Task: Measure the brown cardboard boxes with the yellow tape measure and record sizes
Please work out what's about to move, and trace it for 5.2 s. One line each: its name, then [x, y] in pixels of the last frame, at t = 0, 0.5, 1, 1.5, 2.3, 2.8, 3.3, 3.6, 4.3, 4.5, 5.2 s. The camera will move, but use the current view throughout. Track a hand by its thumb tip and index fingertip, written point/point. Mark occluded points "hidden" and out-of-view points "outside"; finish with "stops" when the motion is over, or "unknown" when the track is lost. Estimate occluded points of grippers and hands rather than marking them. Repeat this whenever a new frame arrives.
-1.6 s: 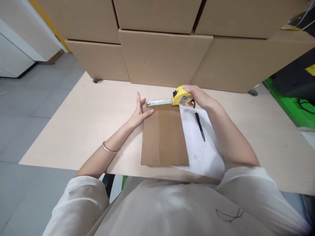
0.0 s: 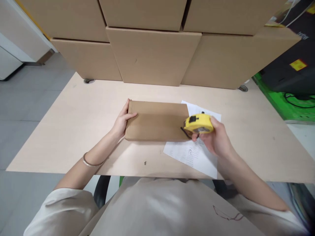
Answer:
small brown cardboard box: [157, 121] [156, 134] [157, 138] [158, 136] [156, 135] [157, 136] [154, 136] [155, 136] [154, 139] [153, 139] [152, 141]
yellow tape measure: [199, 124] [203, 133] [124, 116] [168, 113] [197, 118] [198, 115] [165, 127] [168, 133] stops
black pen: [194, 126] [194, 126] [194, 126] [194, 126] [194, 126] [194, 126] [194, 126] [194, 126] [196, 120] [218, 107] [219, 107]
left hand: [137, 114]/[128, 97] [135, 125]/[127, 109] [133, 123]/[132, 110] [132, 124]/[128, 105] [132, 122]/[124, 105] [132, 125]/[116, 105] [133, 132]/[127, 106] [133, 131]/[132, 110] [132, 132]/[131, 114] stops
right hand: [205, 112]/[193, 120] [206, 125]/[202, 133] [109, 110]/[127, 114] [162, 104]/[166, 112] [195, 110]/[197, 119] [196, 102]/[199, 115] [159, 134]/[163, 120] [179, 131]/[181, 116] [201, 123]/[196, 122] [211, 112]/[210, 110] [196, 111]/[205, 114]

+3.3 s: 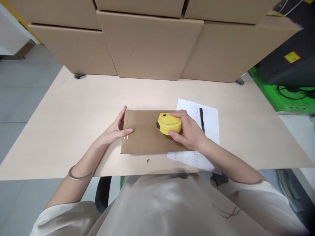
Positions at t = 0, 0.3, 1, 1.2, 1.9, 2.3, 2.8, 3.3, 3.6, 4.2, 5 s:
small brown cardboard box: [156, 132] [156, 133] [155, 135] [155, 136] [153, 138] stops
black pen: [202, 121] [202, 121] [197, 115] [220, 101] [222, 102] [221, 102] [221, 102] [221, 102] [222, 102] stops
left hand: [134, 130]/[125, 102] [134, 129]/[130, 106] [133, 130]/[130, 111] stops
right hand: [162, 131]/[165, 116] [182, 126]/[183, 112] [201, 117]/[196, 117] [211, 107]/[211, 104] [197, 106]/[205, 109] [194, 109]/[204, 111] stops

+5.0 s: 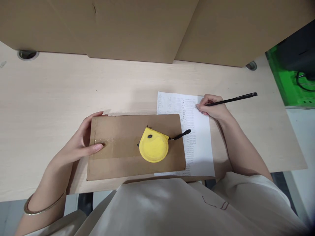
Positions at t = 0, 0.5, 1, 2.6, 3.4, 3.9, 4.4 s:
small brown cardboard box: [136, 146] [137, 146] [138, 143] [119, 121] [141, 141] [147, 130] [144, 131]
yellow tape measure: [154, 145] [154, 145] [154, 145] [200, 69] [103, 68] [166, 65] [162, 67]
black pen: [228, 100] [230, 99] [185, 117] [187, 132] stops
right hand: [190, 106]/[203, 108] [192, 105]/[206, 107] [185, 124]/[191, 129] [222, 39]/[167, 60] [61, 38]/[107, 61] [139, 39]/[154, 70] [148, 32]/[155, 67]

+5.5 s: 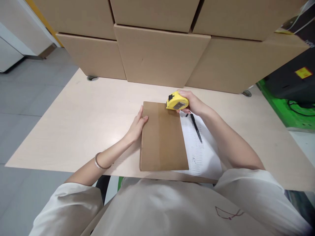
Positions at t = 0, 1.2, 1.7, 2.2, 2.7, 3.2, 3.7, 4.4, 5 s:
small brown cardboard box: [163, 136] [162, 136] [162, 137] [162, 136] [151, 123] [157, 135] [158, 139] [158, 136] [158, 136]
yellow tape measure: [177, 102] [189, 107] [188, 106] [173, 94] [214, 101] [205, 139] [130, 114] [191, 116] [199, 119]
left hand: [148, 116]/[147, 105] [152, 113]/[143, 97] [152, 113]/[141, 97] [144, 177]/[135, 131] [108, 107]/[127, 109] [133, 122]/[131, 110] [136, 130]/[132, 111] [136, 130]/[127, 108] [136, 128]/[126, 109]
right hand: [173, 89]/[174, 101] [186, 98]/[191, 106] [183, 98]/[190, 104] [171, 83]/[173, 91] [217, 89]/[205, 96] [208, 128]/[201, 136] [117, 109]/[133, 113] [184, 108]/[188, 115] [195, 109]/[199, 120]

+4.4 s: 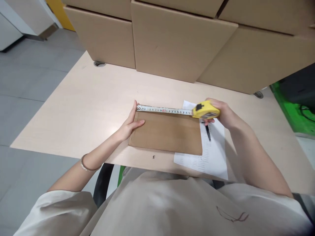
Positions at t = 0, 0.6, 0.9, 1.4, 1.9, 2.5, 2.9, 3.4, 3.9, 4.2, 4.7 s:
small brown cardboard box: [166, 130] [166, 129] [166, 130] [162, 130] [160, 131] [159, 133] [158, 134] stops
yellow tape measure: [206, 111] [212, 116] [198, 109] [176, 122] [179, 123] stops
black pen: [208, 130] [208, 130] [208, 130] [208, 130] [206, 126] [239, 114] [240, 116] [242, 117] stops
left hand: [145, 121]/[135, 99] [145, 119]/[135, 99] [146, 119]/[128, 97] [143, 118]/[132, 99] [144, 118]/[136, 102] [146, 117]/[137, 101] [144, 118]/[136, 102] [139, 121]/[133, 103] stops
right hand: [199, 102]/[201, 110] [210, 105]/[211, 117] [192, 100]/[196, 109] [164, 129]/[171, 116] [203, 120]/[209, 128] [222, 109]/[226, 115] [214, 115]/[222, 117] [212, 116]/[221, 120] stops

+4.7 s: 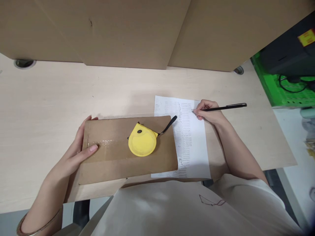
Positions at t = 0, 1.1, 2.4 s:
black pen: [220, 108] [220, 108] [179, 115]
right hand: [188, 112]/[201, 112] [188, 112]/[201, 113] [180, 120]/[185, 126]

